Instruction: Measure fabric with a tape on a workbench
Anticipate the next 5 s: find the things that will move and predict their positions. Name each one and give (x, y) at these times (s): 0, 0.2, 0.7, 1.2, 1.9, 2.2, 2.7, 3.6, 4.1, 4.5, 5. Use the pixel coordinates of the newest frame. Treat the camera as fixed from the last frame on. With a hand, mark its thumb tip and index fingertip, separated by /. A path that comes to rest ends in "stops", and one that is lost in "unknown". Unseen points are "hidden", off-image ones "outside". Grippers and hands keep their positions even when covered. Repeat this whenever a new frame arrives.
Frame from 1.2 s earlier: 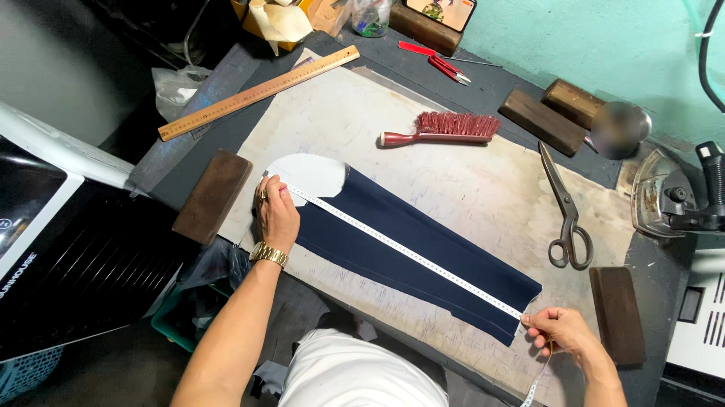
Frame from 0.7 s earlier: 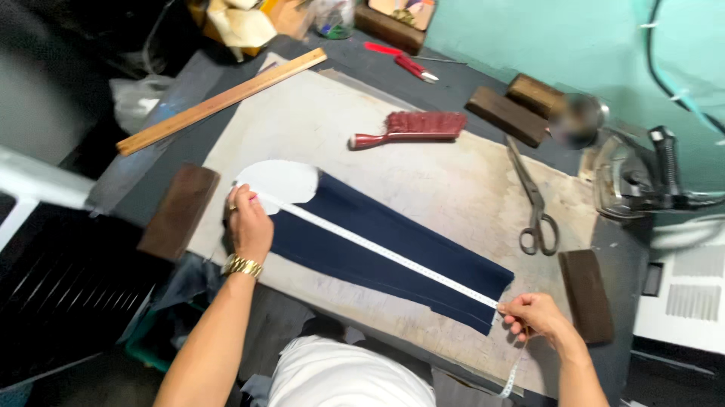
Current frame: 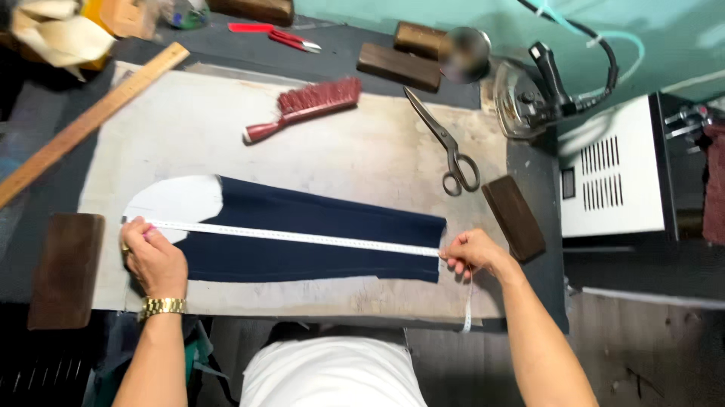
white measuring tape: (289, 236) (288, 236) (293, 236) (310, 234) (333, 236) (328, 236) stops
left hand: (148, 230)/(146, 226) (150, 234)/(149, 226) (160, 232)/(159, 226) (427, 267)/(432, 263) (433, 273)/(438, 268) stops

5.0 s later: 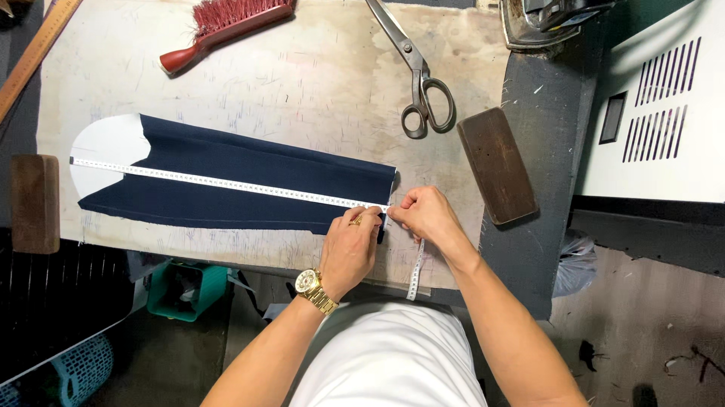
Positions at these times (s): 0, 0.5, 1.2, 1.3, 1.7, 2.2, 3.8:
white measuring tape: (231, 184) (231, 185) (231, 185) (232, 185) (238, 183) (186, 182) outside
pink tailor's chalk: hidden hidden (364, 201) (367, 195) (352, 212) (302, 188) hidden
left hand: (373, 230)/(378, 226) (374, 230)/(379, 225) (364, 201)/(366, 193) (364, 198)/(365, 189) (352, 216)/(352, 211) (296, 196)/(302, 201) outside
right hand: (391, 216)/(401, 219) (391, 217)/(401, 220) (390, 216)/(401, 220) (391, 217)/(400, 221) (389, 214)/(399, 220) (268, 267)/(264, 271) (383, 168)/(392, 168)

